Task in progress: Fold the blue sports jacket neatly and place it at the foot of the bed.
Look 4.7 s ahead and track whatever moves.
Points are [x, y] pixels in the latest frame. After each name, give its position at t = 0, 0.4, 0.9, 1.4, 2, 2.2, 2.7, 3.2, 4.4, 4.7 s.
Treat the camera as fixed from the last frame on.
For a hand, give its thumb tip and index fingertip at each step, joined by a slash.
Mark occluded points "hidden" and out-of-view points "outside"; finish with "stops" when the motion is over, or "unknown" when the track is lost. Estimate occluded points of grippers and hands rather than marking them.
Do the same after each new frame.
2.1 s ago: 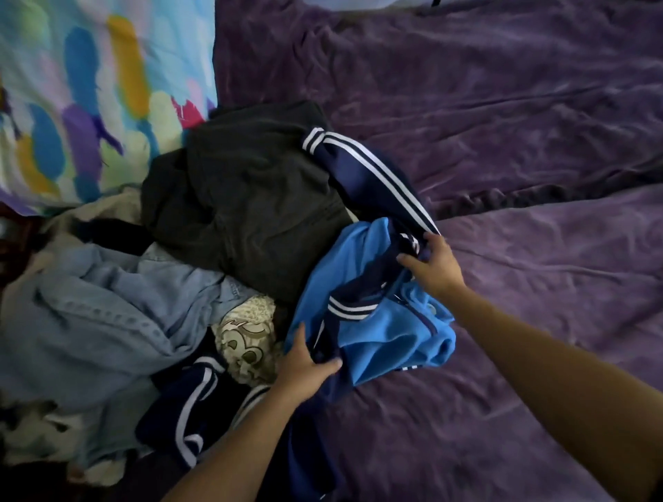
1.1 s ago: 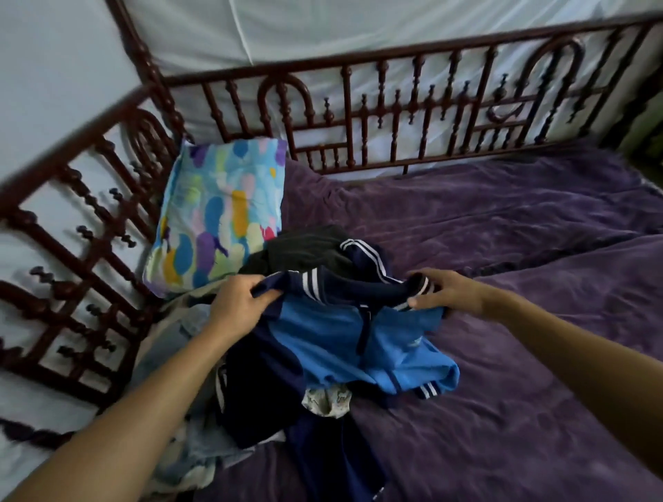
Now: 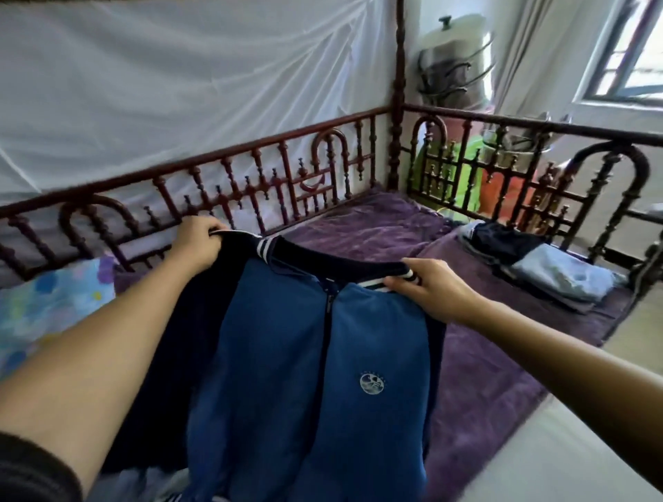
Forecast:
blue sports jacket with navy sleeves: [311, 383] [422, 339] [469, 330] [451, 337] [430, 331] [429, 325] [435, 324] [441, 323] [441, 332] [451, 319]
left hand: [218, 236]/[228, 235] [373, 229]/[376, 230] [449, 236]/[448, 238] [370, 334]/[366, 336] [331, 318]/[326, 314] [331, 319]/[321, 319] [390, 377]/[389, 387] [416, 420]/[406, 413] [457, 438]/[459, 432] [431, 361]/[421, 347]
right hand: [385, 279]/[395, 287] [489, 273]/[500, 281] [535, 279]/[543, 285] [447, 296]/[440, 290] [412, 255]/[411, 255] [411, 263]/[409, 253] [438, 323]/[427, 313] [502, 379]/[490, 364] [507, 388]/[518, 381] [477, 323]/[490, 323]

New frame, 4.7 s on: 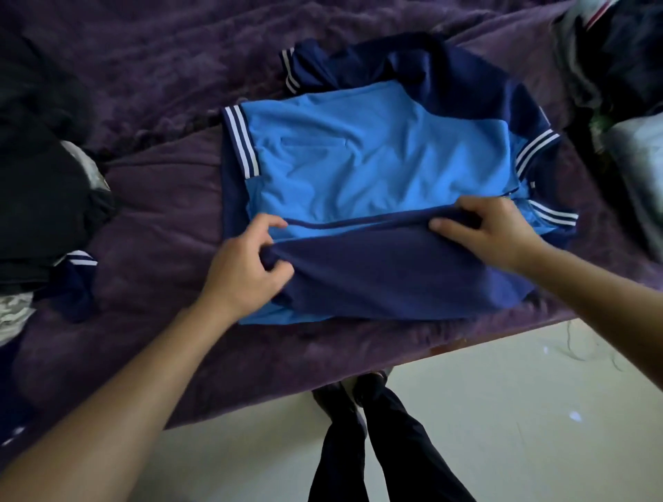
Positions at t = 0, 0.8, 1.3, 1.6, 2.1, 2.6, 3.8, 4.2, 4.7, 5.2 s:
blue sports jacket with navy sleeves: [394, 191] [386, 193] [381, 195] [385, 193] [385, 206] [379, 205] [381, 192] [389, 188] [389, 181] [388, 147]
left hand: [283, 261]/[284, 228] [246, 346]/[237, 327] [361, 245]/[325, 216] [307, 222]/[303, 237] [247, 324]/[256, 333] [315, 294]/[272, 263] [348, 300]/[340, 270] [349, 274]/[343, 274] [346, 331]/[332, 291] [270, 182]/[279, 167]
right hand: [432, 221]/[460, 230] [506, 275]/[504, 270] [485, 300]/[483, 292] [518, 289]/[517, 283] [518, 296]/[550, 294] [408, 293]/[411, 258] [437, 262]/[443, 231] [415, 307]/[409, 288] [412, 257]/[403, 256] [425, 125]/[424, 127]

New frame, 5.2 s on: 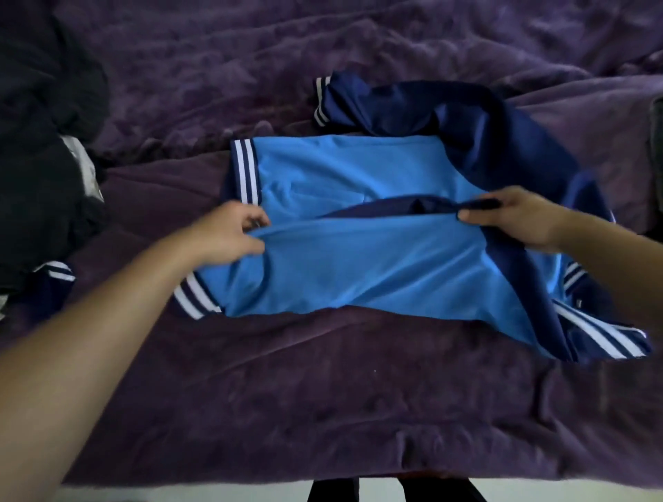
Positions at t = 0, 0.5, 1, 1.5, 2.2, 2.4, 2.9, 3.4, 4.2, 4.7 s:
blue sports jacket with navy sleeves: [409, 228] [410, 208] [422, 206] [426, 210] [415, 214] [404, 215] [419, 210] [433, 200] [349, 210] [305, 187]
left hand: [259, 251]/[273, 236] [315, 191]/[305, 165] [344, 88]/[313, 83] [249, 162]/[256, 158] [287, 157]/[261, 133] [311, 183]/[315, 140] [397, 204]/[412, 176] [393, 212]/[402, 206] [343, 248]/[357, 217] [247, 215]/[254, 207]
right hand: [459, 218]/[456, 220] [429, 205]/[423, 178] [480, 113]/[491, 108] [485, 244]/[492, 236] [461, 196]/[461, 173] [431, 189]/[432, 158] [590, 180]/[603, 200] [573, 166]/[545, 158] [448, 189]/[474, 173] [306, 146]/[342, 133]

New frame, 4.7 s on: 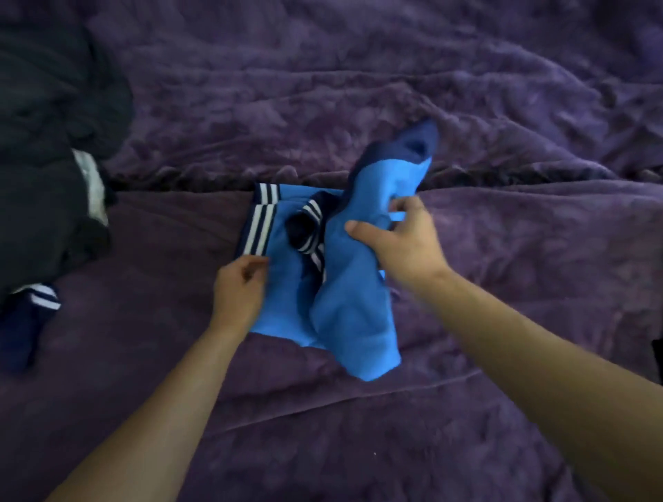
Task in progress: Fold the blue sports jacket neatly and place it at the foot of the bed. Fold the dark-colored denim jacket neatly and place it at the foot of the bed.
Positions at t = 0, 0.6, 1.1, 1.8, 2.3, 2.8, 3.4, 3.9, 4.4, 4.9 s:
blue sports jacket with navy sleeves: [337, 264] [268, 262] [274, 261] [654, 343] outside outside outside hidden hidden hidden
left hand: [263, 270]/[272, 261] [269, 311]/[268, 275] [264, 263]/[242, 232] [503, 311]/[481, 271] outside outside [651, 418]/[614, 387] outside outside outside
right hand: [345, 222]/[381, 211] [299, 248]/[304, 219] [309, 264]/[348, 236] [594, 317]/[661, 264] outside outside outside outside outside outside

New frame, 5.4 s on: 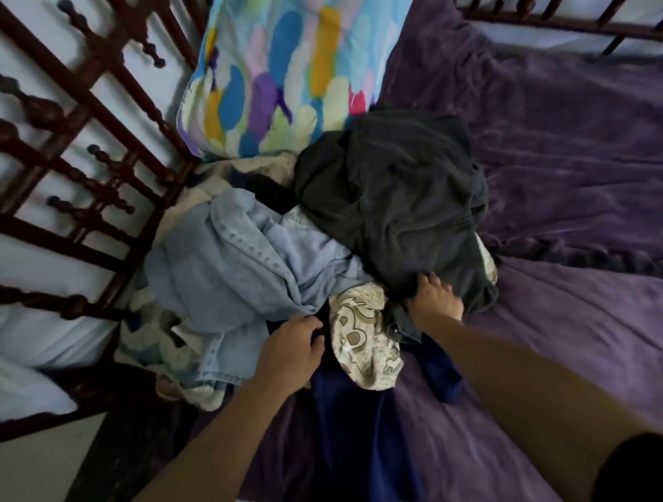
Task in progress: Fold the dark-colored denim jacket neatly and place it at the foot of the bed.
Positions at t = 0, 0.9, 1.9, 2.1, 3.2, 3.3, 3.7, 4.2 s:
dark denim jacket: [404, 207] [456, 228] [316, 206] [279, 219] [405, 19] hidden hidden outside
left hand: [322, 330]/[321, 318] outside unknown
right hand: [409, 295]/[421, 277] [642, 338]/[644, 241] [511, 247]/[508, 155] [334, 188]/[344, 181] unknown

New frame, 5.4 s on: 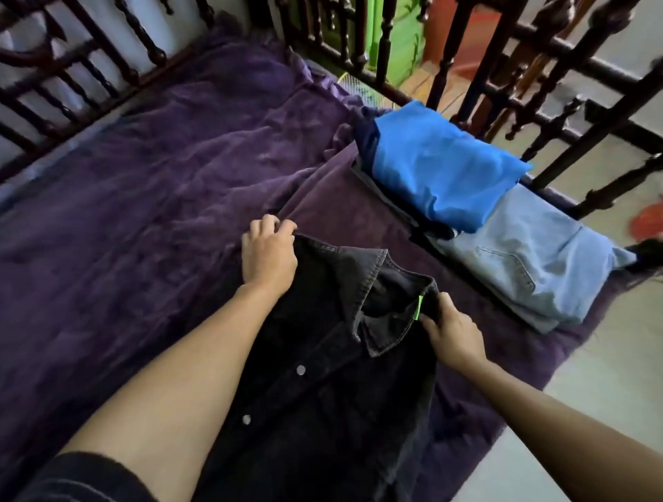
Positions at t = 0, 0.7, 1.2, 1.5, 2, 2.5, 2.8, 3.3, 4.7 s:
dark denim jacket: [311, 388] [288, 385] [267, 403] [246, 386] [249, 383] [255, 407] [249, 423] [266, 430] [252, 403]
left hand: [289, 235]/[290, 224] [249, 348]/[239, 333] [126, 435]/[110, 430] [57, 348]/[30, 337] [69, 401]/[50, 412] outside outside outside outside
right hand: [420, 318]/[433, 311] [352, 286]/[349, 257] [244, 317]/[243, 310] [220, 214]/[222, 206] [249, 310]/[240, 282] [333, 501]/[322, 476] outside [467, 500]/[466, 491] [385, 478]/[356, 461]

